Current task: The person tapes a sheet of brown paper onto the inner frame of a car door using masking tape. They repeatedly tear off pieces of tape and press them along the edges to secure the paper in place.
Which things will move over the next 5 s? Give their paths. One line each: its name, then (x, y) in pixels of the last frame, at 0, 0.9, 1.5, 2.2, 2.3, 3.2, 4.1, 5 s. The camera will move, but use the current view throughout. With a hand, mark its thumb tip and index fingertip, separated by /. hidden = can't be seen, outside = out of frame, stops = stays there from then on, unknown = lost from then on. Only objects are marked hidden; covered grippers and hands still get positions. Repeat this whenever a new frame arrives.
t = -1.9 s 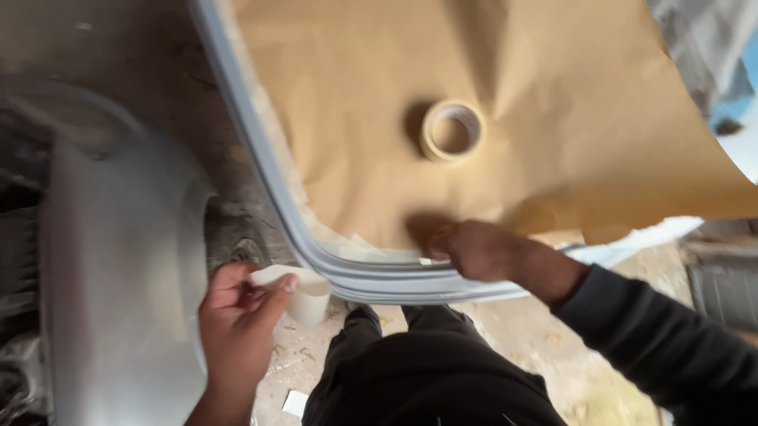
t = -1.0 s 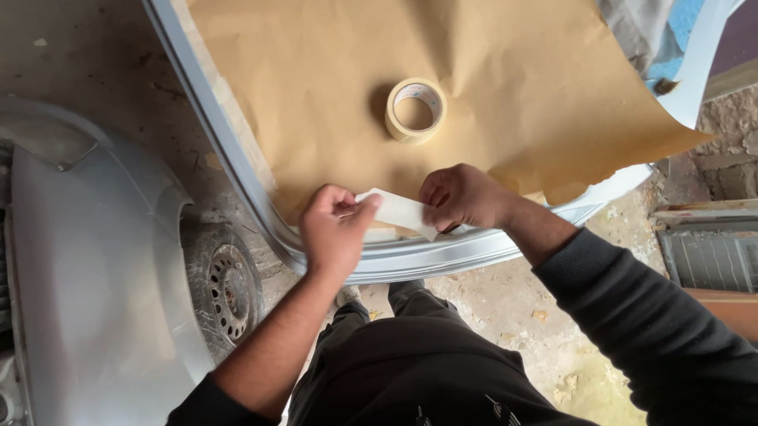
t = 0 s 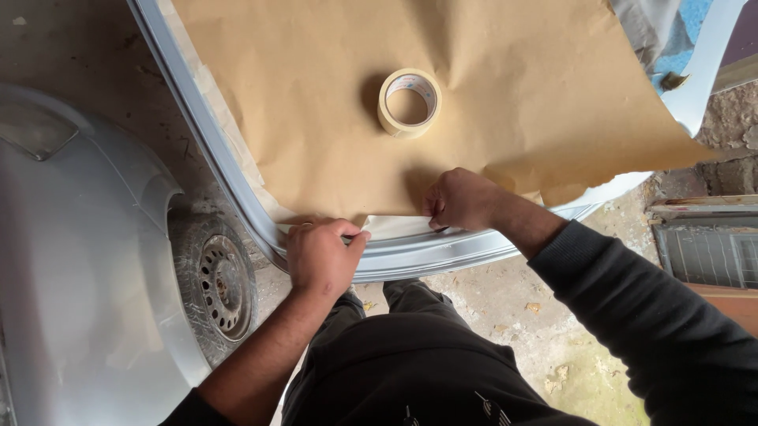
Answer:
masking tape roll: (409, 102) (409, 102) (409, 102) (409, 102) (409, 102) (454, 371) (633, 416) (375, 107)
strip of masking tape: hidden hidden hidden hidden hidden hidden (561, 406) (178, 282)
left hand: (365, 236)/(357, 235) (377, 221)/(368, 221) (385, 267)/(382, 234) (386, 270)/(376, 211) (385, 274)/(367, 218) (426, 325)/(427, 322) outside/(560, 425) (150, 287)/(130, 294)
right hand: (433, 229)/(431, 220) (444, 221)/(453, 201) (442, 241)/(417, 232) (452, 193)/(454, 188) (456, 154)/(445, 129) (452, 364)/(456, 353) (571, 407)/(561, 348) (396, 165)/(371, 145)

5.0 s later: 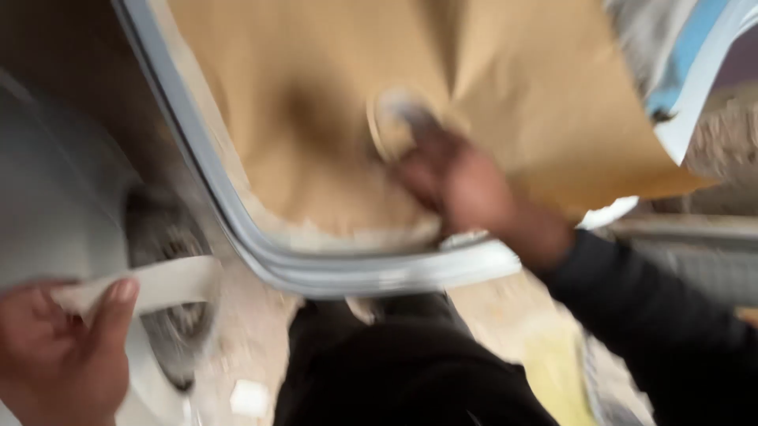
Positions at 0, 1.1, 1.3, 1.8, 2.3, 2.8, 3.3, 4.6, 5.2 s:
masking tape roll: (400, 124) (380, 99) stops
strip of masking tape: (154, 286) (249, 351) (292, 311) (473, 228) (478, 244) (529, 319) (556, 383) (610, 357) (631, 344)
brown paper sheet: (403, 83) (403, 83) (403, 83) (403, 83) (403, 83) (403, 83) (409, 70) (398, 38) (410, 46)
left hand: (121, 291)/(97, 297) (212, 352)/(178, 315) (274, 314)/(241, 298) (449, 223)/(437, 218) (448, 243)/(442, 235) (444, 235)/(433, 223) (486, 217)/(501, 214) (473, 234)/(486, 217) (464, 226)/(476, 223)
right hand: (410, 186)/(387, 162) (476, 280)/(451, 270) (472, 273)/(439, 262) (533, 227)/(507, 211) (509, 258)/(518, 246) (568, 336)/(568, 328) (577, 395)/(578, 390) (621, 370)/(619, 364) (638, 354)/(638, 341)

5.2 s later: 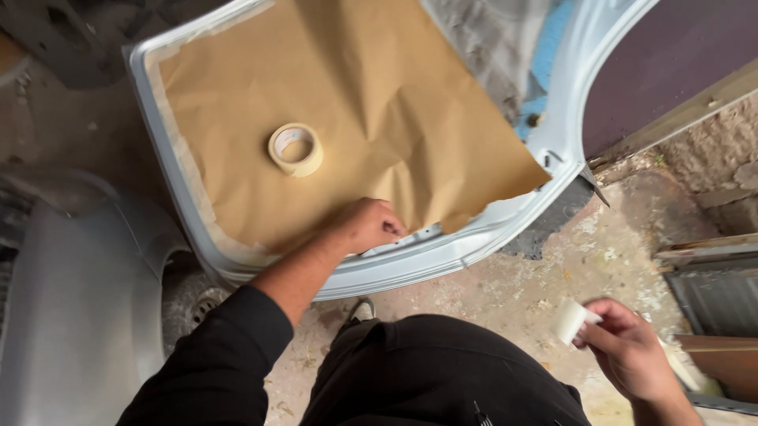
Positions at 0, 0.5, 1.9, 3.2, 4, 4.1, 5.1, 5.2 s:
strip of masking tape: (574, 322) (388, 211) (444, 139) (517, 113) (518, 120) stops
brown paper sheet: (332, 124) (302, 113) (289, 123) (289, 105) (292, 105) (291, 105) (302, 98) (300, 99)
left hand: (391, 241)/(400, 237) (375, 200)/(387, 202) (389, 234)/(375, 223) (422, 205)/(403, 184) (420, 199)/(418, 198) (419, 199)/(418, 199) (431, 192)/(434, 192) (449, 199)/(429, 193)
right hand: (584, 330)/(580, 317) (393, 217)/(407, 208) (456, 161)/(464, 143) (493, 156)/(539, 110) (514, 162)/(542, 118) (513, 155)/(544, 115) (495, 155)/(528, 115) (497, 161)/(529, 122)

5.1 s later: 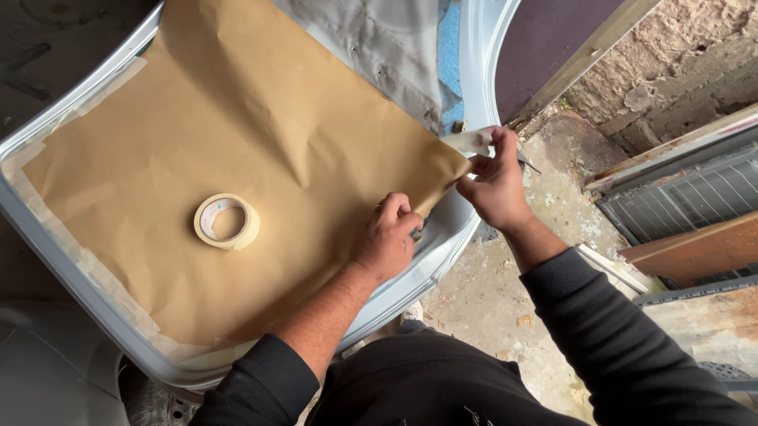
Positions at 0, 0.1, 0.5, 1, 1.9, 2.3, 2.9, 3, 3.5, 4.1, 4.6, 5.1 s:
strip of masking tape: (469, 142) (469, 144) (472, 144) (461, 164) (467, 162) (480, 173) (375, 249) (381, 247) (389, 240) (366, 257) (375, 264) (375, 265)
brown paper sheet: (243, 178) (240, 180) (240, 183) (238, 187) (217, 202) (216, 205) (225, 202) (224, 201) (214, 203) stops
left hand: (407, 230)/(411, 231) (427, 232)/(407, 234) (408, 224)/(412, 222) (394, 245)/(398, 227) (400, 261)/(397, 260) (384, 267)/(396, 252) (373, 281)/(369, 266) (368, 280)/(363, 269) (386, 279)/(365, 258) (358, 274)/(350, 257) (361, 283)/(358, 276) (362, 285)/(359, 277)
right hand: (460, 180)/(479, 134) (461, 183)/(481, 140) (463, 165)/(500, 125) (443, 188)/(485, 140) (455, 179)/(488, 137) (467, 175)/(510, 165) (395, 238)/(373, 217) (396, 249)/(374, 219) (387, 245)/(387, 218) (381, 250)/(390, 236) (388, 258)/(393, 243) (388, 264)/(392, 249)

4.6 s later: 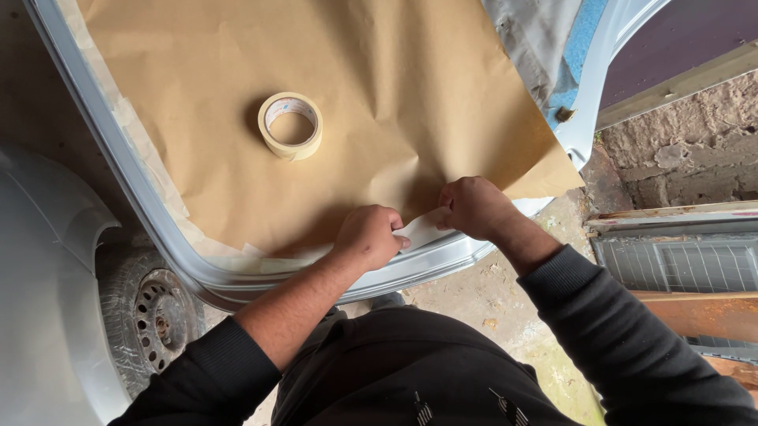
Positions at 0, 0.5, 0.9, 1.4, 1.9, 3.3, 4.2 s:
left hand: (404, 242)/(399, 234) (403, 245)/(400, 236) (402, 240)/(397, 227) (401, 242)/(397, 228) (410, 242)/(399, 229) (403, 248)/(390, 225) (387, 238)/(381, 222)
right hand: (438, 227)/(445, 214) (436, 233)/(443, 219) (437, 232)/(442, 219) (431, 233)/(434, 218) (430, 236)/(428, 221) (447, 234)/(451, 207) (423, 257)/(412, 227)

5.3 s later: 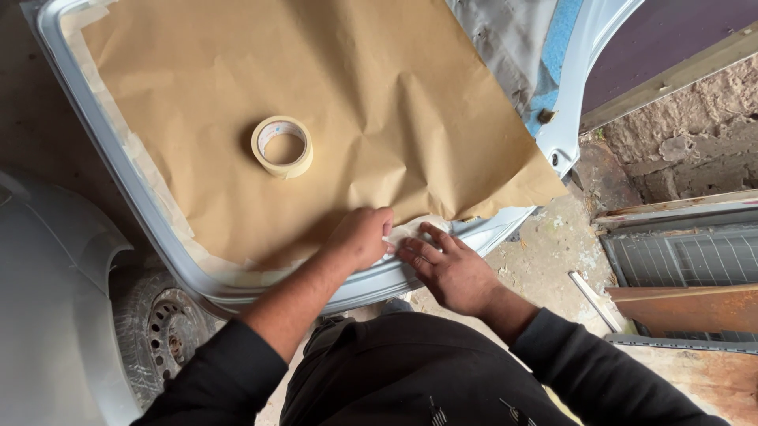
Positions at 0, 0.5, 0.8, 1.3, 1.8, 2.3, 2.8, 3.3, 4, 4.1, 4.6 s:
masking tape roll: (282, 147) (282, 147) (282, 147) (282, 147) (284, 152) (397, 228) (386, 248) (410, 206) (354, 178) stops
short strip of masking tape: hidden hidden hidden hidden hidden hidden (360, 245) (318, 229) (385, 251) stops
left hand: (390, 252)/(384, 239) (405, 273)/(405, 234) (409, 275)/(416, 224) (401, 269)/(402, 238) (314, 187)/(294, 165) (392, 255)/(372, 214) (358, 243)/(355, 237) (295, 225)/(290, 226) (371, 262)/(363, 255) (371, 267)/(362, 258) (370, 272)/(362, 262)
right hand: (416, 270)/(400, 249) (404, 289)/(408, 237) (402, 280)/(423, 215) (399, 282)/(403, 224) (399, 273)/(388, 253) (393, 267)/(396, 245) (388, 272)/(383, 217) (394, 261)/(406, 258) (406, 260)/(402, 228) (406, 262)/(406, 235) (404, 266)/(399, 238)

